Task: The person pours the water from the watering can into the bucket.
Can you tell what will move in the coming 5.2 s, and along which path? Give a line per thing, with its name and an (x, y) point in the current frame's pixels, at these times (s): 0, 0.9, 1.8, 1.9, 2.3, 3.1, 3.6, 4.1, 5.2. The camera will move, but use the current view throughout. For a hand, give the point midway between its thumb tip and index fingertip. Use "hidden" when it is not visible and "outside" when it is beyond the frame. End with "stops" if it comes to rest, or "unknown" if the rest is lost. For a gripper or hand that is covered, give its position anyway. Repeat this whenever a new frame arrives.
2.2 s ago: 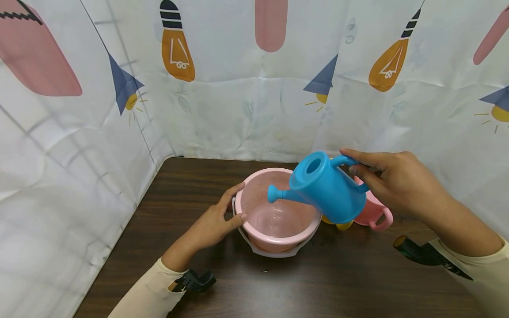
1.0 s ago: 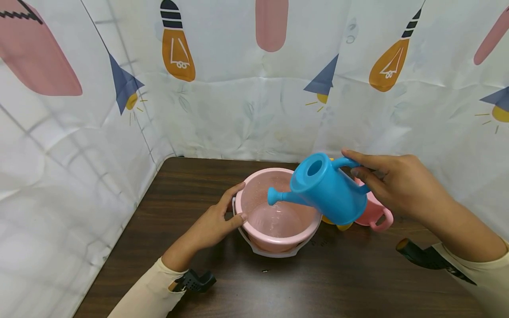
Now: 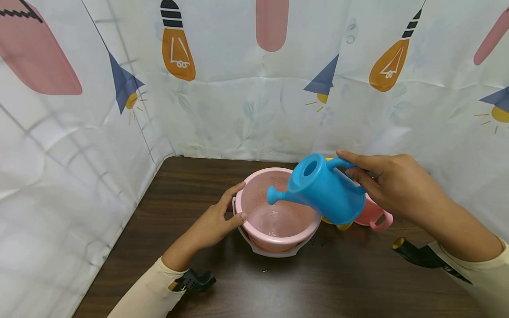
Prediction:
blue watering can: (326, 189) (325, 189) (322, 189) (322, 189) (320, 190) (316, 191) (313, 191) (310, 192) (317, 189)
right hand: (340, 167) (337, 165) (326, 164) (325, 164) (318, 165) (309, 165) (304, 166) (296, 167) (314, 165)

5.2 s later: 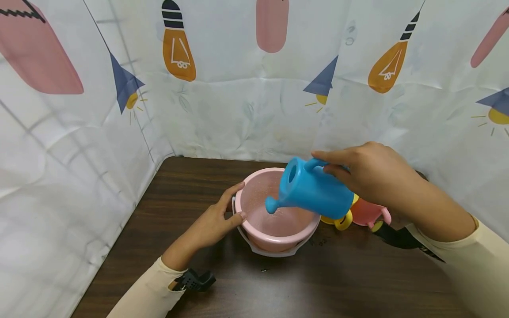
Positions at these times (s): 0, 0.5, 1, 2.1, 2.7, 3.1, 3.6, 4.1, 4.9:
blue watering can: (317, 189) (329, 189) (341, 194) (390, 193) (421, 182) (430, 181) (435, 182) (423, 190) (412, 200)
right hand: (313, 165) (346, 170) (373, 187) (426, 207) (456, 201) (463, 201) (462, 202) (451, 210) (430, 218)

